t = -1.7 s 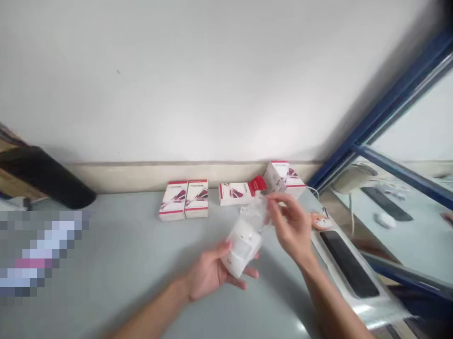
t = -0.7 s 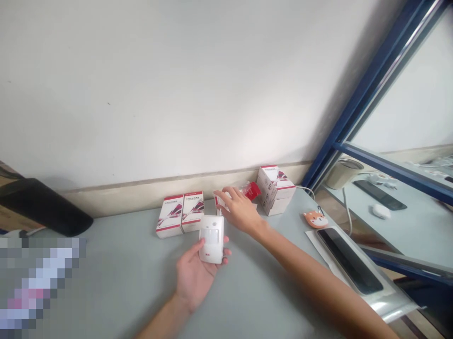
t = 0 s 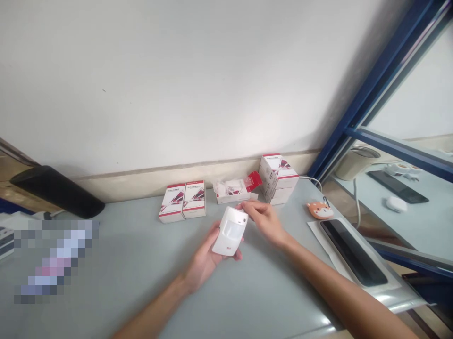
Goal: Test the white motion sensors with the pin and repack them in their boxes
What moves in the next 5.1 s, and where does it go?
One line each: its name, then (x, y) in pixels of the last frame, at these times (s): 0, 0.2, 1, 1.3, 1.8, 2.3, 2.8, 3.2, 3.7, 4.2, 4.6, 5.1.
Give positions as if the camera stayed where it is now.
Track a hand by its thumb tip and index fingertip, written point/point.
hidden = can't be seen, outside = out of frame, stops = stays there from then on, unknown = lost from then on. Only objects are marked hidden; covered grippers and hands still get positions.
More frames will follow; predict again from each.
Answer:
white motion sensor with antenna: (230, 232) (231, 239) (227, 243) (238, 244) (235, 243) (231, 243) (227, 234) (225, 230) (227, 229) (231, 233) (230, 235) (225, 233)
left hand: (219, 228)/(234, 225) (222, 237)/(234, 227) (217, 231)/(233, 249) (231, 235)/(246, 247) (225, 240)/(244, 242) (224, 233)/(241, 241) (220, 224)/(238, 231) (217, 224)/(236, 227) (218, 222)/(235, 229) (221, 226)/(238, 237) (220, 228)/(235, 234) (217, 222)/(234, 228)
right hand: (243, 204)/(238, 214) (256, 192)/(249, 201) (319, 163)/(312, 169) (329, 159)/(325, 173) (324, 164)/(319, 175) (298, 178)/(288, 186) (258, 196)/(256, 203) (244, 208)/(246, 217) (248, 206)/(250, 216) (299, 174)/(300, 182) (296, 174)/(295, 185) (250, 206)/(250, 214)

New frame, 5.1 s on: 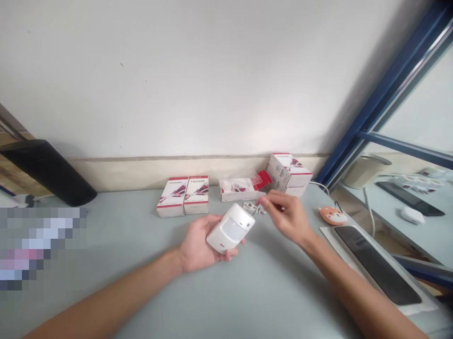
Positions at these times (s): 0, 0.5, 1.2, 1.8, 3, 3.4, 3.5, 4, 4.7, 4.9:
white motion sensor with antenna: (231, 229) (222, 218) (225, 224) (231, 226) (234, 213) (228, 219) (231, 217) (234, 216) (233, 218) (226, 210)
clear plastic bag: (236, 185) (236, 185) (263, 174) (261, 189) (237, 194) (224, 203) (229, 206) (238, 213) (235, 214) (226, 207)
left hand: (222, 216)/(240, 225) (218, 209)/(232, 215) (220, 212)/(235, 220) (225, 215)/(242, 227) (214, 203)/(226, 205) (228, 218)/(218, 193) (233, 223)/(228, 202) (241, 228)/(236, 213) (240, 227)/(234, 209) (227, 208)/(225, 200)
right hand: (262, 199)/(259, 211) (257, 193)/(249, 180) (262, 179)/(258, 175) (261, 186)/(254, 181) (225, 221)/(228, 201) (225, 238)/(221, 216) (230, 238)/(226, 219) (234, 233)/(231, 226) (236, 245)/(234, 235) (238, 229)/(240, 230)

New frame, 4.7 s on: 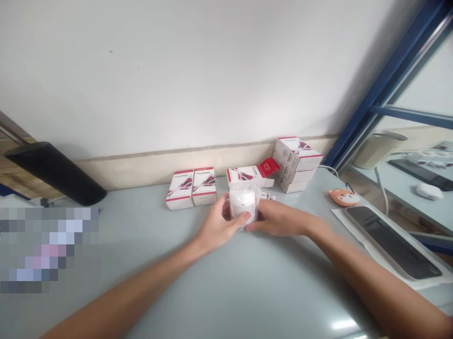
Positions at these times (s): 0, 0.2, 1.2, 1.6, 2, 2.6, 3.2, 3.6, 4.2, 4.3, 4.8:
white motion sensor with antenna: (243, 205) (235, 197) (237, 189) (240, 194) (236, 197) (236, 199) (244, 202) (237, 200) (243, 194) (243, 195) (240, 203)
clear plastic bag: (244, 202) (235, 194) (237, 188) (240, 194) (237, 196) (236, 199) (245, 200) (239, 198) (246, 192) (245, 193) (243, 199)
left hand: (251, 213)/(243, 196) (237, 195)/(234, 188) (232, 201)/(218, 169) (235, 206)/(233, 187) (229, 185)/(235, 187) (233, 191)/(242, 198) (251, 225)/(253, 204) (245, 209)/(232, 176) (240, 209)/(234, 184) (235, 201)/(233, 185) (244, 222)/(233, 184)
right hand: (248, 230)/(245, 221) (249, 215)/(251, 216) (255, 186)/(257, 188) (260, 182)/(262, 186) (258, 183)/(260, 192) (247, 196)/(245, 198) (260, 177)/(251, 183) (253, 190)/(255, 191) (262, 176)/(267, 184) (262, 176)/(267, 183) (258, 185)/(263, 190)

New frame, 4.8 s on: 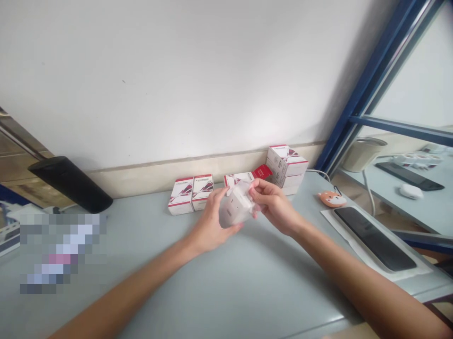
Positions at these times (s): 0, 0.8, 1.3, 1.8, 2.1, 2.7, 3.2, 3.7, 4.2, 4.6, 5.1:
white motion sensor with antenna: (235, 206) (231, 189) (232, 195) (308, 146) (311, 144) (246, 193) hidden hidden hidden hidden hidden
clear plastic bag: (237, 202) (231, 188) (233, 193) (308, 146) (311, 144) (246, 193) hidden hidden hidden hidden hidden
white and red detector box: (239, 180) (239, 180) (239, 180) (251, 179) (241, 176) (226, 226) (227, 216) (225, 229) stops
small white mounting bracket: hidden hidden hidden (254, 198) (254, 198) (254, 198) (254, 198) (254, 198) (254, 198) (251, 186) (214, 210)
small white swivel piece: hidden hidden (266, 199) (266, 199) (266, 199) hidden hidden hidden hidden (259, 187) hidden
left hand: (240, 223)/(229, 189) (221, 194)/(225, 187) (231, 173)/(238, 184) (266, 175)/(257, 162) (250, 164)/(249, 161) (214, 204)/(228, 200) (209, 203)/(219, 194) (212, 207)/(218, 199) (207, 213)/(205, 197) (203, 214)/(219, 216) (190, 211)/(201, 216)
right hand: (249, 189)/(254, 194) (248, 185)/(251, 193) (230, 218)/(241, 178) (295, 153)/(347, 126) (292, 155)/(341, 125) (243, 215)/(233, 184) (237, 208)/(242, 174) (239, 209)/(239, 198) (253, 185)/(252, 184) (253, 190)/(253, 189) (215, 216)/(213, 214)

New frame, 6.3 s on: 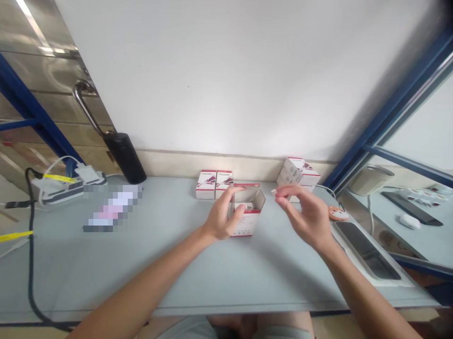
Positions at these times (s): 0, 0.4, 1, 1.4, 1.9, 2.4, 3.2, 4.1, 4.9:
white and red detector box: (246, 215) (244, 214) (247, 214) (249, 214) (248, 215) (249, 214) (236, 194) (207, 171) (208, 174)
small white swivel piece: (275, 192) (251, 202) hidden hidden hidden hidden hidden hidden hidden
left hand: (243, 205)/(245, 190) (242, 204)/(245, 190) (241, 206)/(243, 190) (241, 206)/(244, 204) (244, 210)/(250, 204) (243, 208)/(248, 197) (216, 176)/(221, 182) (194, 175)/(205, 176) (215, 184)/(208, 170)
right hand: (276, 197)/(274, 198) (255, 205)/(254, 207) (261, 206)/(258, 208) (267, 201)/(256, 196) (261, 204)/(260, 191) (258, 210)/(256, 208) (234, 217)/(247, 186) (205, 188)/(194, 176) (297, 172)/(307, 163)

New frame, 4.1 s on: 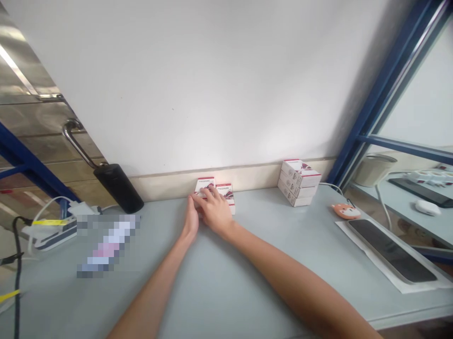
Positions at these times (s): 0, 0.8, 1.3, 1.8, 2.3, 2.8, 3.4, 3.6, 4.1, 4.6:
white and red detector box: (301, 171) (300, 170) (242, 219) (252, 227) (246, 220) (250, 227) (249, 216) (250, 218) (250, 222) (250, 216)
small white mounting bracket: hidden hidden hidden hidden (257, 220) (262, 225) (288, 209) (280, 213) stops
small white swivel piece: hidden hidden hidden hidden hidden hidden hidden hidden (263, 229) (289, 207)
left hand: (192, 196)/(205, 194) (214, 203)/(205, 190) (250, 223)/(243, 203) (246, 234)/(258, 211) (241, 229)/(253, 226) (245, 230)/(261, 212) (237, 225)/(255, 201) (238, 226)/(256, 203) (240, 228)/(259, 207) (237, 225)/(257, 202)
right hand: (205, 208)/(193, 197) (298, 176)/(307, 165) (263, 250)/(256, 212) (268, 239)/(260, 214) (281, 219)/(264, 216) (269, 226)/(266, 223) (282, 207)/(280, 207) (281, 204)/(276, 200) (260, 239)/(263, 234) (290, 205)/(286, 208)

